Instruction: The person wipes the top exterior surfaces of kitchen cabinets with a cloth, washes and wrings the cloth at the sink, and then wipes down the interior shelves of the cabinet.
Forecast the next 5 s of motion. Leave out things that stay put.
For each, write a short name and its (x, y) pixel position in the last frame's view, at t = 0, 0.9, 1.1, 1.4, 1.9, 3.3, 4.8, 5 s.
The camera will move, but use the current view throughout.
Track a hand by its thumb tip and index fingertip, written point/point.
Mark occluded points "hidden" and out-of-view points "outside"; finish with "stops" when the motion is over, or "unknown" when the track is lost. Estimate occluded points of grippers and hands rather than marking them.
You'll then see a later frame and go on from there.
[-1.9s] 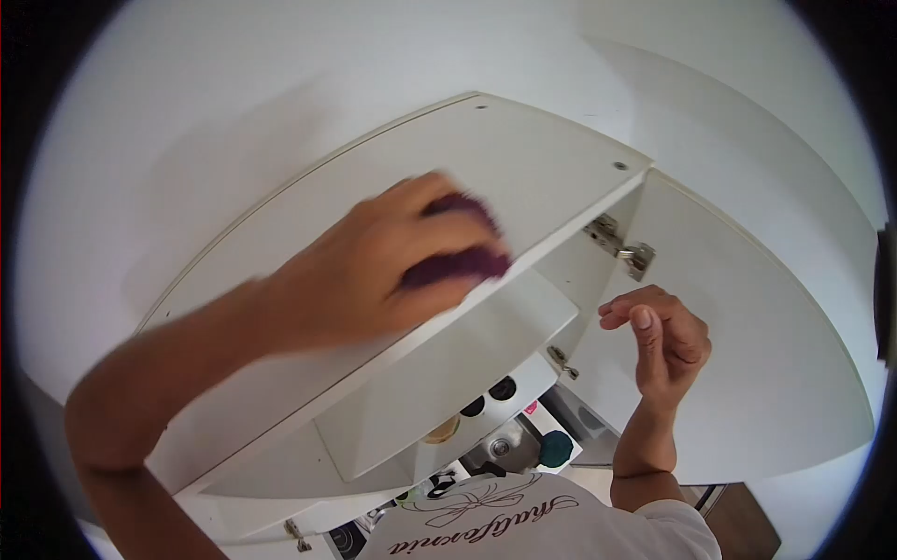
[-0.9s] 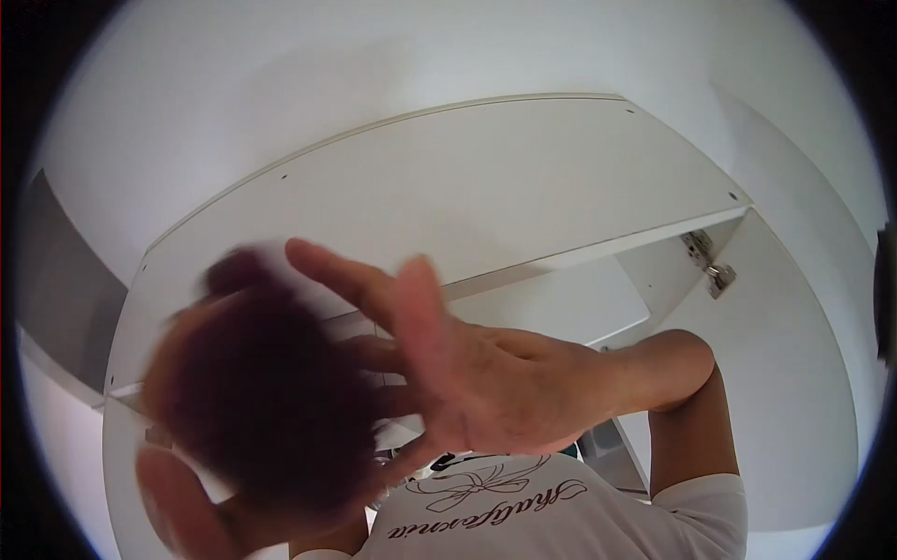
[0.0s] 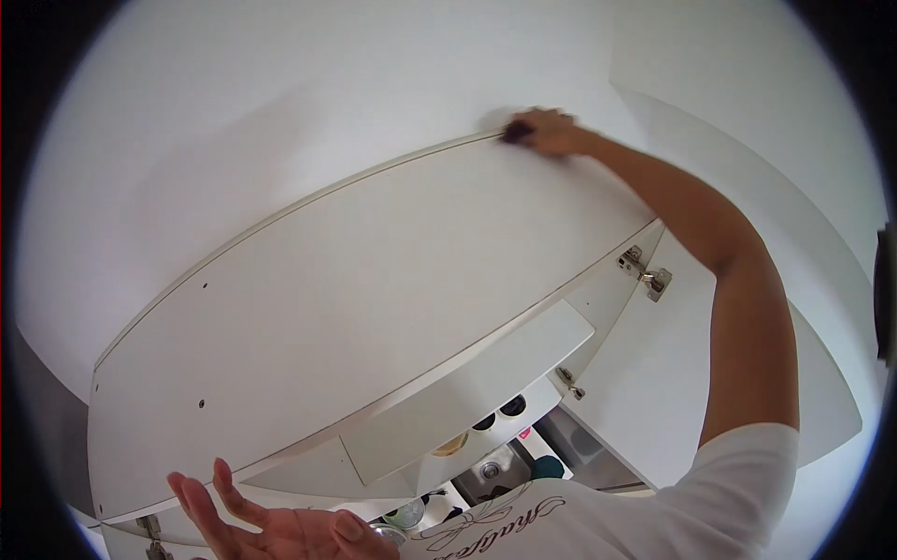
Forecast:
dark purple cloth: (519, 133) (520, 246) (709, 186) (724, 240) (688, 216) hidden (577, 138) (653, 174)
left hand: (321, 523)/outside (442, 495)/(422, 500) (507, 453)/(512, 445) (644, 358)/(666, 333) (661, 355)/(683, 328) (752, 346)/(773, 312) (516, 418)/(516, 392) (545, 427)/(553, 409)
right hand: (522, 138)/(514, 124) (529, 258)/(499, 238) (711, 186)/(708, 181) (736, 246)/(729, 230) (710, 227)/(697, 216) unknown

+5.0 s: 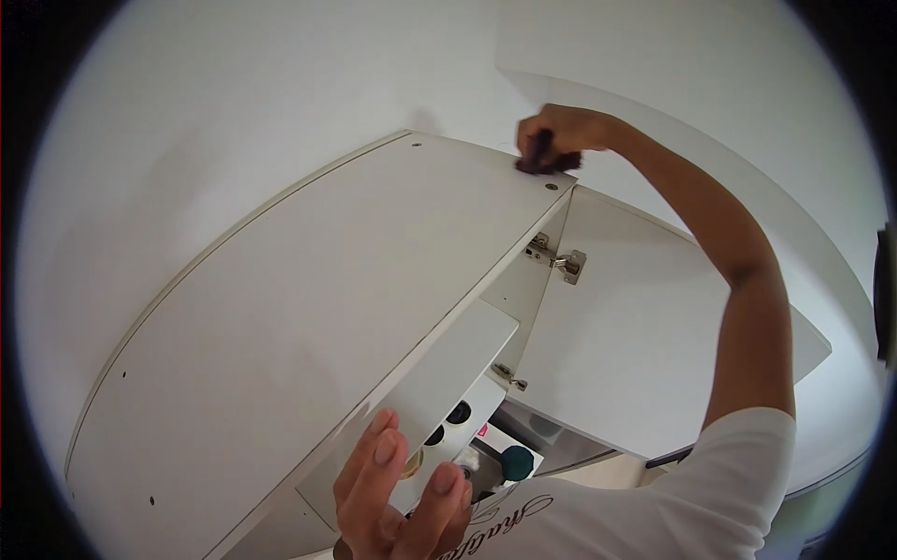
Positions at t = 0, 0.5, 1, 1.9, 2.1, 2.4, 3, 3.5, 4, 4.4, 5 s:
dark purple cloth: (547, 155) (526, 214) (156, 523) hidden hidden (64, 440) hidden hidden hidden hidden hidden
left hand: (465, 469)/(461, 457) (442, 531)/(434, 517) outside unknown
right hand: (550, 160)/(534, 157) (542, 220)/(520, 221) (160, 526)/(150, 518) (240, 498)/(175, 325) (262, 472)/(175, 292) (207, 426)/(172, 268) (214, 431)/(229, 250) (216, 484)/(166, 414) (227, 512)/(178, 428) (238, 520)/(183, 425) (288, 463)/(215, 332)

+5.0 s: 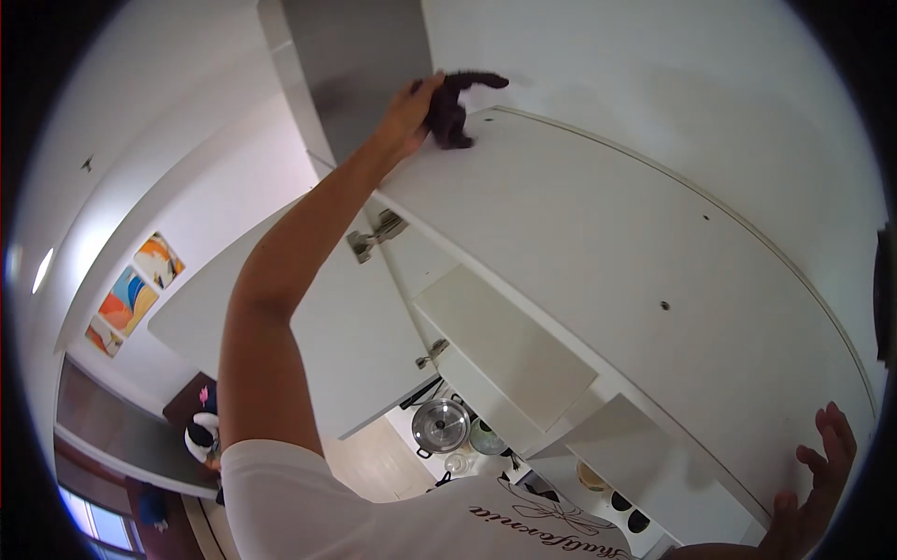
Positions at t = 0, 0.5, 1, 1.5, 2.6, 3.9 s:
dark purple cloth: (451, 108) (450, 126) (505, 103) (321, 180) (201, 277) (743, 217)
left hand: (442, 67)/(446, 73) (454, 133)/(457, 125) (508, 109)/(518, 100) (311, 186)/(325, 177) (234, 220)/(234, 217) (737, 221)/(740, 216)
right hand: (784, 503)/(842, 413) (772, 492)/(812, 434) (793, 484)/(822, 425) (791, 505)/(830, 437) (776, 508)/(816, 446) (778, 478)/(803, 436)

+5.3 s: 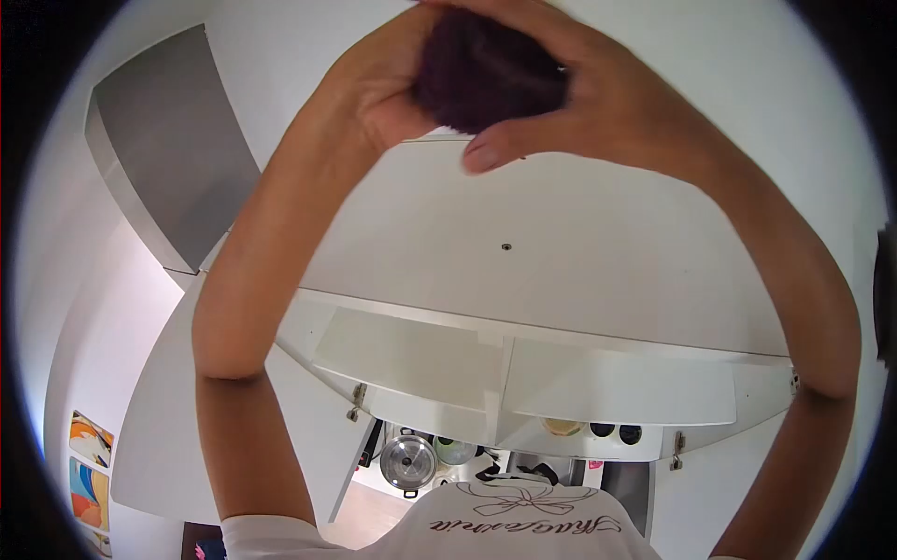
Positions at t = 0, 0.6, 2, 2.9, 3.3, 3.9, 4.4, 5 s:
dark purple cloth: (488, 73) (476, 220) (776, 215) (604, 135) (797, 219) (620, 148) (619, 277) (656, 256)
left hand: outside/(510, 15) (321, 236)/(268, 166) (542, 323)/(529, 303) (489, 321)/(505, 303) (497, 323)/(511, 304) (504, 315)/(519, 304) (520, 320)/(495, 329) (522, 314)/(514, 312)
right hand: (492, 133)/outside (485, 263)/(433, 216) (767, 216)/(781, 200) (608, 152)/(611, 143) (795, 213)/(800, 209) (611, 152)/(620, 150) (620, 304)/(596, 275) (677, 283)/(648, 250)

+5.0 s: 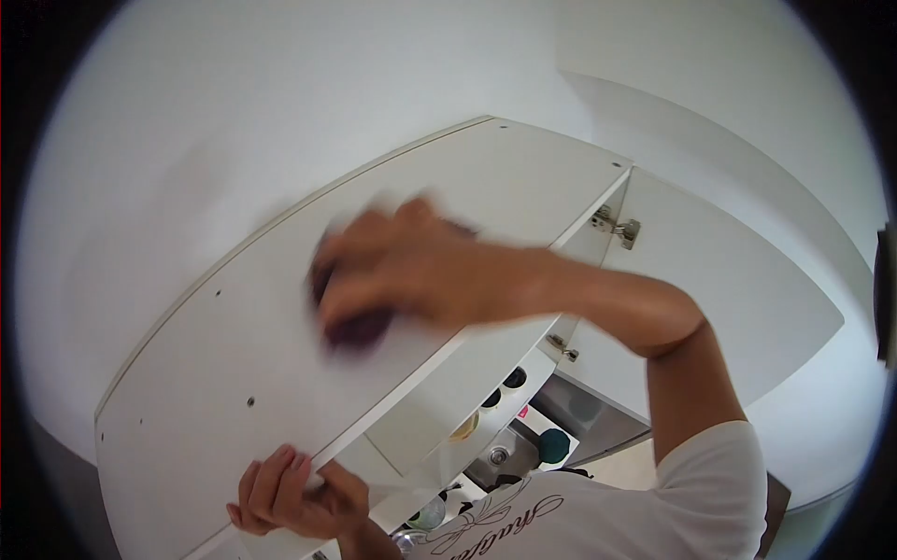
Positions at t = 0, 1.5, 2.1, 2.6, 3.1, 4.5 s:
dark purple cloth: (357, 301) (474, 116) (535, 93) (475, 129) (492, 120) (364, 297)
left hand: (308, 447)/(299, 456) (298, 455)/(289, 460) (300, 451)/(292, 459) (301, 459)/(294, 461) (302, 454)/(305, 463) (317, 451)/(275, 485)
right hand: (398, 299)/(344, 306) (486, 118)/(468, 116) (527, 51)/(520, 76) (479, 135)/(465, 122) (477, 112)/(474, 105) (428, 265)/(411, 310)

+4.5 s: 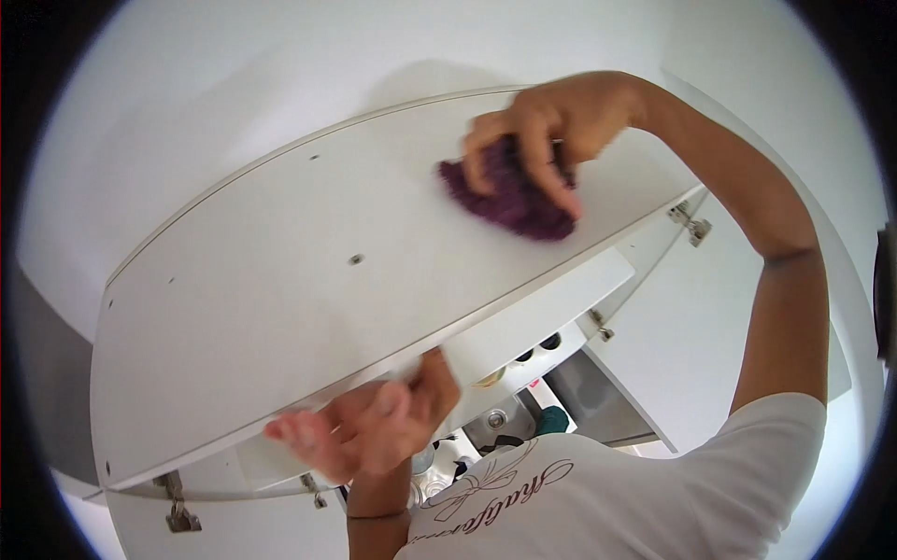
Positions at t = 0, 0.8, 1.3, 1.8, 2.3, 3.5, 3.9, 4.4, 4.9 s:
dark purple cloth: (513, 189) (393, 229) (96, 327) (133, 453) (612, 182) (612, 99) (330, 155) (671, 140) (245, 196)
left hand: (434, 334)/(389, 363) (415, 357)/(418, 359) (440, 361)/(439, 331) (426, 358)/(415, 340) (402, 344)/(368, 485) (404, 343)/(409, 310) (393, 340)/(425, 314) (403, 346)/(419, 321) (432, 341)/(438, 305)
right hand: (583, 179)/(563, 213) (473, 229)/(418, 262) (88, 349)/(87, 339) (175, 474)/(164, 479) (658, 201)/(641, 206) (589, 92)/(595, 86) (332, 180)/(341, 171) (658, 137)/(653, 122) (190, 204)/(214, 195)

